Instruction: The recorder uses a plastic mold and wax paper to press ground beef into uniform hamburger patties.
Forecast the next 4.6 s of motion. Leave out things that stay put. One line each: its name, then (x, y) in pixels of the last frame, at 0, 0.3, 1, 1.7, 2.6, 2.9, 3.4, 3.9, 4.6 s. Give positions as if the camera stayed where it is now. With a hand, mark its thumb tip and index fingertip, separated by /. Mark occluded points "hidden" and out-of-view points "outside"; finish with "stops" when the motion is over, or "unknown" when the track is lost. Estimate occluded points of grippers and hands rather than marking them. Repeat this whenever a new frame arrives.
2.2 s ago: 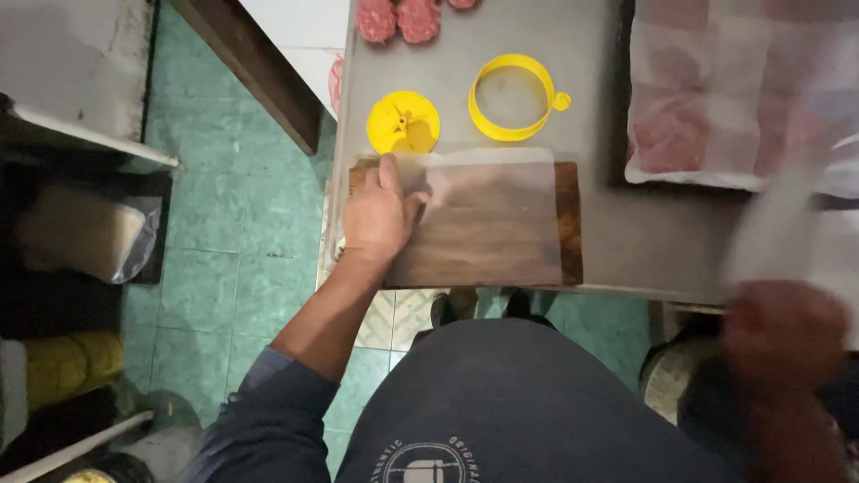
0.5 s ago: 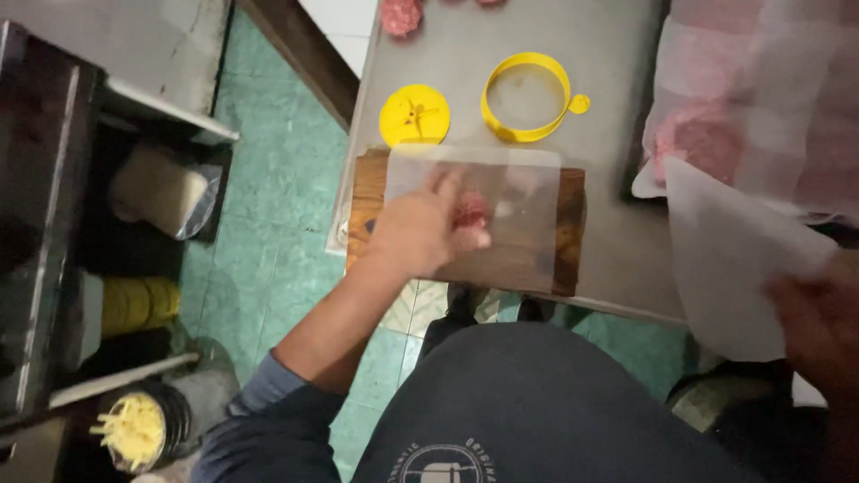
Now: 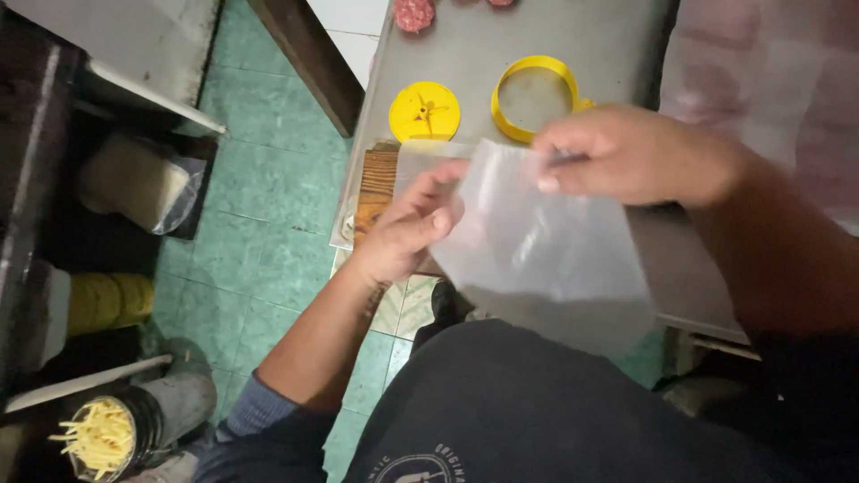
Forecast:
yellow plastic press disc: (424, 113) (424, 113) (424, 113) (433, 108) (385, 241) (480, 220) (479, 215) (477, 217) (482, 225)
yellow plastic ring mold: (536, 99) (536, 99) (536, 99) (536, 99) (475, 220) (480, 221) (480, 217) (479, 218) (481, 227)
translucent wax paper sheet: (544, 248) (493, 197) (486, 215) stops
left hand: (444, 215)/(476, 170) (428, 196)/(406, 162) (424, 207)/(393, 154) (428, 105)/(427, 91) (376, 244)/(373, 233) (472, 235)/(466, 217) (480, 218)/(475, 214) (478, 217)/(475, 214) (489, 230)/(485, 236)
right hand: (544, 195)/(540, 195) (466, 150)/(459, 120) (496, 227)/(508, 169) (453, 248)/(447, 193) (498, 264)/(500, 202) (494, 258)/(510, 184) (510, 238)/(509, 186) (511, 236)/(505, 190) (503, 252)/(510, 208)

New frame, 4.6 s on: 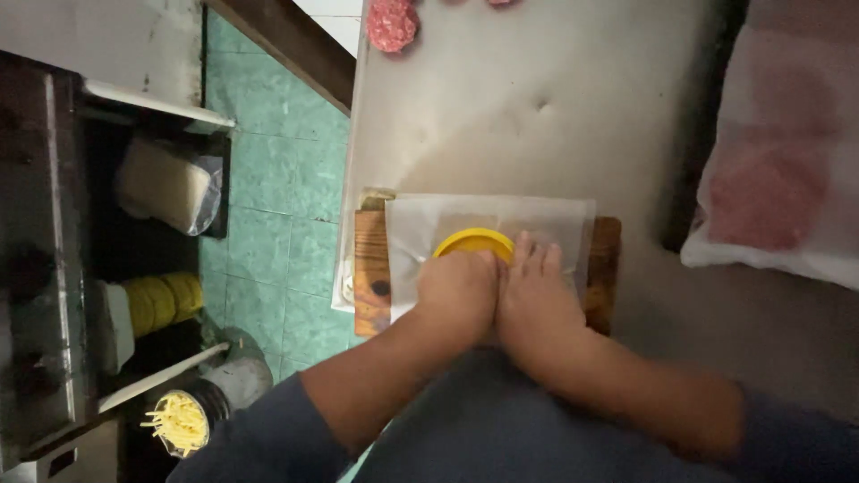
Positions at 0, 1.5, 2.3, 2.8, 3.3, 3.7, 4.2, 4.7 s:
yellow plastic press disc: (475, 271) (475, 263) (475, 271) (483, 264) (452, 268) (456, 266) (481, 257) (482, 278)
yellow plastic ring mold: (475, 271) (536, 112) stops
translucent wax paper sheet: (489, 268) (489, 268) (484, 267) (485, 268) (477, 267) (477, 270) (471, 263) (471, 266)
left hand: (483, 277)/(480, 281) (488, 289)/(470, 260) (490, 286)/(471, 260) (484, 280)/(475, 265) (448, 273)/(444, 262) (449, 271)/(444, 254) (477, 276)/(475, 261) (479, 299)/(479, 291)
right hand: (499, 303)/(507, 249) (551, 219)/(572, 183) (560, 213)/(581, 208) (558, 217)/(580, 209) (553, 216)/(573, 206) stops

